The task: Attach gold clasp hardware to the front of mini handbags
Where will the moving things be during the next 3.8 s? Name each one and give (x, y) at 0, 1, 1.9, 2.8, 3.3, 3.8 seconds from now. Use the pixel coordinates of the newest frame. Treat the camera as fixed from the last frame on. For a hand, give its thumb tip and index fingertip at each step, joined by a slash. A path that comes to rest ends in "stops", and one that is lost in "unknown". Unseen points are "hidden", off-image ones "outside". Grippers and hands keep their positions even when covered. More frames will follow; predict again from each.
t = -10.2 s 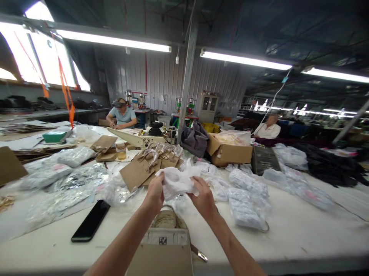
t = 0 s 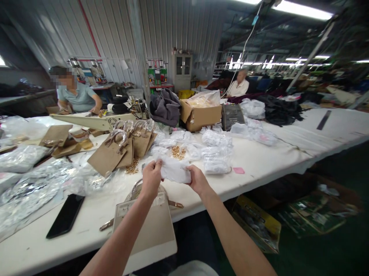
white hardware packet wrapper: (175, 171) (164, 159) (166, 150) (158, 146) (145, 161) (171, 171)
left hand: (163, 157)/(163, 169) (149, 149)/(148, 158) (154, 135)/(154, 144) (143, 141)/(150, 146) (148, 165)/(146, 161) (173, 172)/(173, 170)
right hand: (184, 166)/(180, 165) (175, 160)/(176, 157) (180, 152)/(180, 154) (161, 156)/(160, 151) (148, 175)/(148, 170) (175, 172)/(181, 171)

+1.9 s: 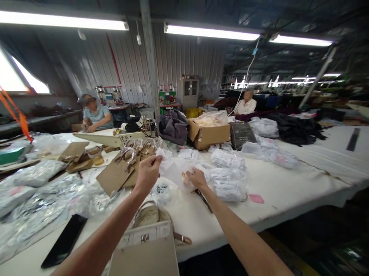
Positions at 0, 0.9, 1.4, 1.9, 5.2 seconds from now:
white hardware packet wrapper: (173, 170) (165, 168) (151, 183) (178, 197) (283, 262)
left hand: (162, 156)/(161, 165) (151, 162)/(157, 167) (154, 188)/(152, 183) (180, 198)/(180, 195) unknown
right hand: (188, 172)/(188, 174) (168, 179)/(167, 174) (153, 200)/(154, 195) (183, 198)/(188, 198) (279, 261)/(278, 250)

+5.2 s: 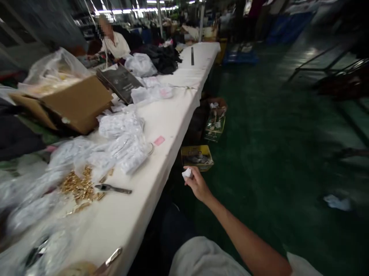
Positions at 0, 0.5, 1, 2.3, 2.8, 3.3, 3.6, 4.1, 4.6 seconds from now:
white hardware packet wrapper: (187, 174) (207, 140) hidden hidden hidden hidden hidden hidden hidden
beige mini handbag panel with handle: (81, 271) (81, 271) (81, 271) (81, 271) outside outside outside outside outside
right hand: (185, 177)/(183, 169) (203, 143)/(208, 140) (186, 204)/(188, 204) unknown

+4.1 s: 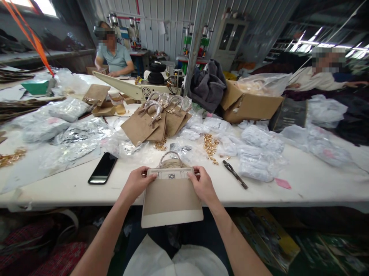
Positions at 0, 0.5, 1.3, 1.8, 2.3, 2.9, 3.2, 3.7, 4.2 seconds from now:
beige mini handbag panel with handle: (172, 197) (174, 199) (174, 200) (170, 180) (171, 181) (178, 195) (177, 197) (174, 200) (172, 201)
left hand: (158, 174)/(155, 175) (157, 178)/(158, 176) (155, 184)/(152, 181) (152, 187)/(153, 176) (185, 183)/(188, 165) (190, 174)/(187, 161) (182, 176)/(184, 168) (183, 173)/(180, 166) (183, 172)/(184, 167)

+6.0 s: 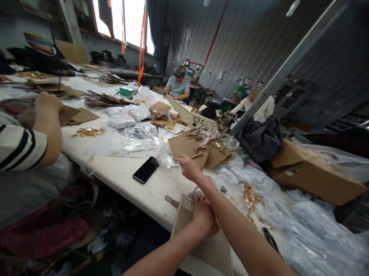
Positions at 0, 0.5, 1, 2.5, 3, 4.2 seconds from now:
small metal clasp plate: hidden hidden (176, 162) (223, 218) stops
left hand: (222, 219)/(219, 201) (220, 198)/(215, 188) (219, 219)/(218, 204) (218, 220)/(222, 212) stops
right hand: (181, 164)/(175, 162) (170, 166)/(168, 166) (178, 161)/(175, 161) (228, 226)/(223, 224) (232, 223)/(228, 214) (230, 227)/(227, 221)

